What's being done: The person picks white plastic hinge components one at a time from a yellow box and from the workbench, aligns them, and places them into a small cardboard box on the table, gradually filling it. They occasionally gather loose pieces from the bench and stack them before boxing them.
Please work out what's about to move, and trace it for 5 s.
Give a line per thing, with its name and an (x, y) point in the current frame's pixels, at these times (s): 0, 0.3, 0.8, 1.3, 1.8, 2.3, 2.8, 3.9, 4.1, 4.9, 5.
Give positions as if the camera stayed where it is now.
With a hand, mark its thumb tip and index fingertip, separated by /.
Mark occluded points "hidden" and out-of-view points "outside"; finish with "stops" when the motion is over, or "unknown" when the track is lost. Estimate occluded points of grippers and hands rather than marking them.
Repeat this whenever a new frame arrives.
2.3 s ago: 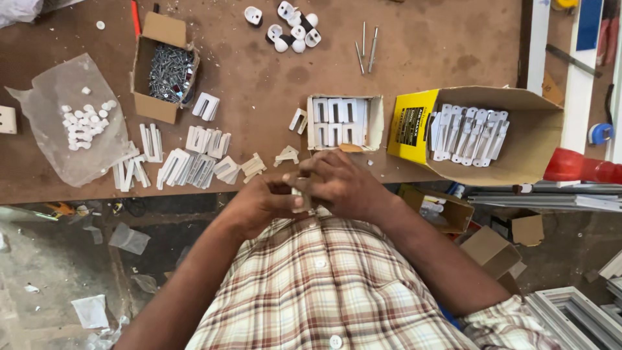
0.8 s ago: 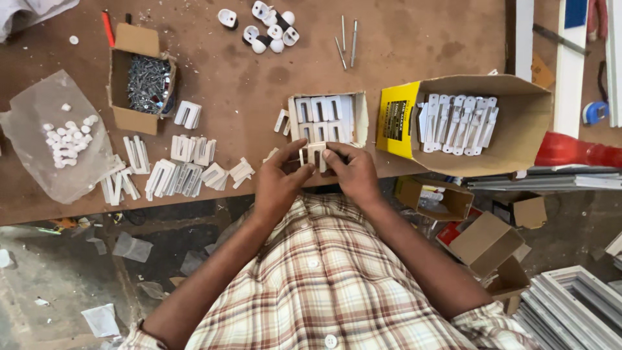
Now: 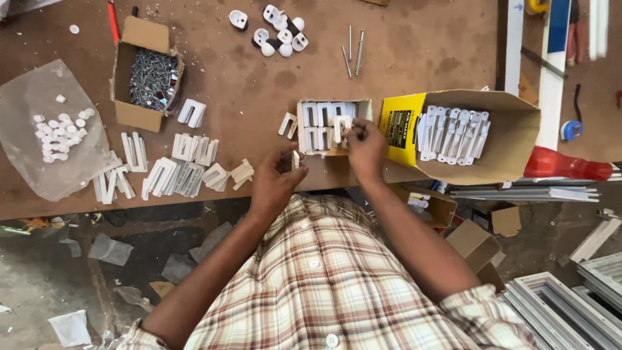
small stack of white U-shaped plastic pieces: (342, 127) (338, 116) (328, 118) hidden hidden hidden hidden hidden hidden hidden hidden
white U-shaped plastic piece: (295, 161) (282, 178) (263, 190) (271, 192) (297, 188) (335, 133) (327, 143) hidden hidden hidden hidden
left hand: (304, 170)/(297, 146) (290, 189)/(286, 166) (271, 201)/(265, 177) (279, 205)/(273, 179) (298, 191)/(289, 175) (308, 176)/(303, 160) (295, 184)/(290, 170) (283, 189)/(280, 175) stops
right hand: (345, 126)/(352, 116) (338, 110)/(345, 103) (328, 114)/(336, 109) (332, 133)/(335, 124) (307, 184)/(305, 175) (339, 135)/(342, 129) (321, 136)/(324, 131) (323, 127)/(326, 119) (325, 126)/(324, 115) (332, 126)/(340, 108) (334, 125)/(342, 106)

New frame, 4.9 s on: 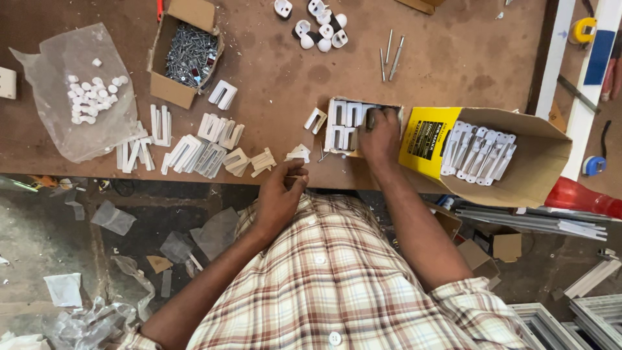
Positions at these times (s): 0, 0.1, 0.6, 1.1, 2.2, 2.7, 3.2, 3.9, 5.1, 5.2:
neat stack of white U-shaped plastic pieces: (223, 94) (223, 94) (223, 94) (223, 94) hidden (222, 81) (297, 123) (327, 164) stops
left hand: (304, 179)/(302, 165) (304, 178)/(301, 163) (225, 166)/(218, 155) (147, 126)/(137, 115) (232, 85)/(233, 78) (235, 88)/(235, 82) (306, 134)/(305, 115) (334, 173)/(335, 150) (341, 175)/(340, 153) (340, 174)/(340, 152)
right hand: (360, 124)/(371, 106) (362, 122)/(373, 104) (357, 151)/(362, 137) (338, 163)/(340, 152) (392, 180)/(393, 170) (390, 182)/(391, 174) (370, 174)/(369, 165) (337, 183)/(336, 174) (339, 187)/(343, 174) (345, 180)/(343, 172)

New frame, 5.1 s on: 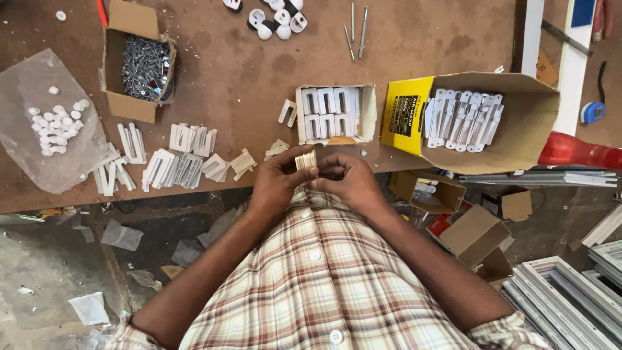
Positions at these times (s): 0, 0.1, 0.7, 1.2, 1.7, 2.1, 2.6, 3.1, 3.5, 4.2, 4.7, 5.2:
neat stack of white U-shaped plastic pieces: (306, 162) (305, 161) (309, 165) (305, 157) (328, 108) (311, 99) stops
left hand: (314, 171)/(312, 148) (313, 170)/(311, 148) (319, 175)/(316, 149) (309, 167)/(311, 138) (290, 130)/(279, 111) (308, 132)/(297, 105) (311, 137)/(296, 109) (309, 136)/(293, 110) (305, 140)/(292, 113) (212, 217)/(203, 202) (203, 203)/(198, 191) (202, 185)/(196, 173)
right hand: (315, 184)/(318, 170) (320, 176)/(318, 168) (319, 173)/(324, 170) (319, 164)/(320, 157) (333, 112)/(339, 103) (311, 100)/(318, 93) (312, 99)/(316, 93) (308, 97)/(316, 94) (311, 99)/(319, 94) (246, 162)/(239, 144) (213, 178)/(193, 152) (209, 180)/(184, 165)

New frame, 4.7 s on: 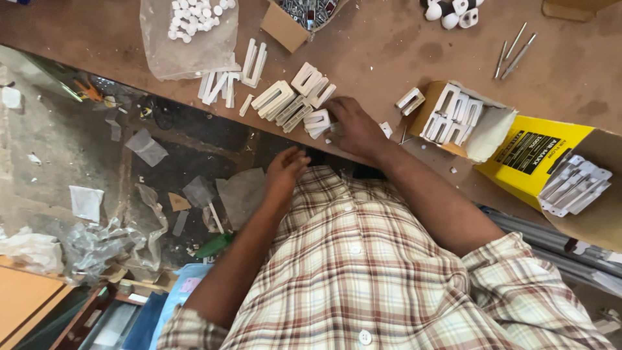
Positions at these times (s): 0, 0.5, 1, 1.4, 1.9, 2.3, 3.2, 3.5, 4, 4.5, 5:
stack of cream U-shaped plastic pieces: (317, 122) (313, 127) (309, 132) (312, 131) (355, 186) (407, 169) (419, 149) (428, 145) (441, 130) (431, 130) (429, 130)
left hand: (305, 155)/(299, 142) (314, 138)/(308, 124) (316, 143)/(314, 133) (304, 148)/(310, 139) (360, 151)/(379, 175) (427, 151)/(448, 159) (445, 160)/(450, 135) (459, 154)/(469, 131) (434, 126)/(428, 112) (433, 132)/(434, 116) (433, 131)/(435, 117)
right hand: (329, 136)/(324, 103) (324, 136)/(311, 111) (319, 138)/(314, 124) (325, 140)/(327, 128) (391, 185)/(381, 172) (482, 167)/(486, 148) (453, 165)/(458, 160) (461, 156)/(467, 151) (465, 137)/(472, 130) (452, 133)/(455, 125) (449, 130)/(450, 125)

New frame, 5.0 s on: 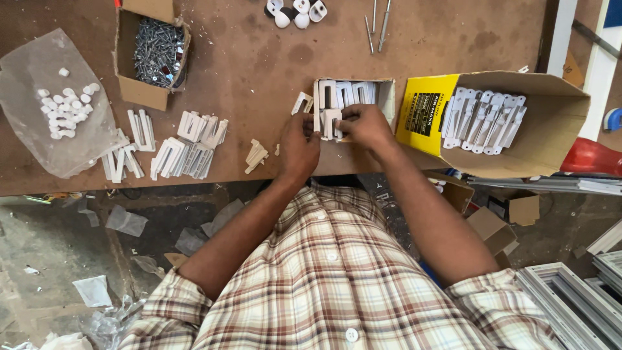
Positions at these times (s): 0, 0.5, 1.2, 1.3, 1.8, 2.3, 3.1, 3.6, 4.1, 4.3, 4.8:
left hand: (318, 131)/(313, 118) (317, 131)/(312, 117) (316, 130)/(314, 119) (315, 129)/(313, 120) (321, 128)/(313, 123) (320, 129)/(313, 122) (321, 127)/(315, 122) (318, 129)/(316, 125) stops
right hand: (334, 124)/(337, 117) (336, 120)/(341, 115) (330, 113)/(335, 118) (329, 112)/(336, 119) (332, 115)/(340, 116) (332, 119)/(339, 115) (332, 124)/(339, 118) (338, 121)/(338, 116) (344, 119)/(340, 115) (345, 122)/(339, 117) (335, 121)/(336, 117)

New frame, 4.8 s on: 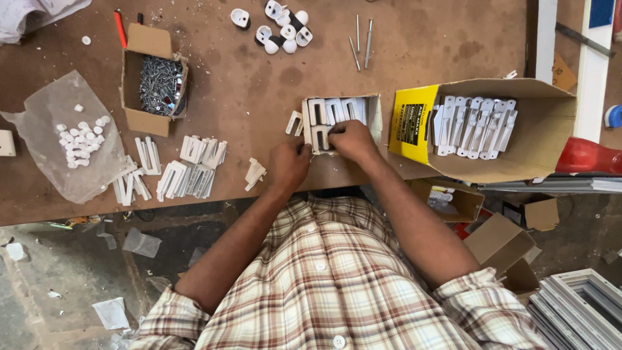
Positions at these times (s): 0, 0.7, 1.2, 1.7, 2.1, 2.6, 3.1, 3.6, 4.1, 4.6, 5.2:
left hand: (311, 143)/(309, 141) (311, 140)/(305, 140) (313, 141)/(304, 139) (280, 192)/(276, 190) (249, 202)/(249, 198) (248, 199)/(248, 194) (256, 193)/(254, 185) (261, 194)/(261, 188) (265, 196)/(265, 193) (266, 201)/(266, 201) (273, 208)/(272, 205)
right hand: (324, 135)/(326, 132) (358, 152)/(354, 146) (359, 159)/(357, 152) (355, 129)/(348, 119) (344, 124)/(337, 116) (346, 133)/(346, 116) (338, 136)/(342, 114) (351, 123)/(356, 105) (354, 128)/(360, 101) (380, 142)/(375, 127) (363, 148)/(363, 137)

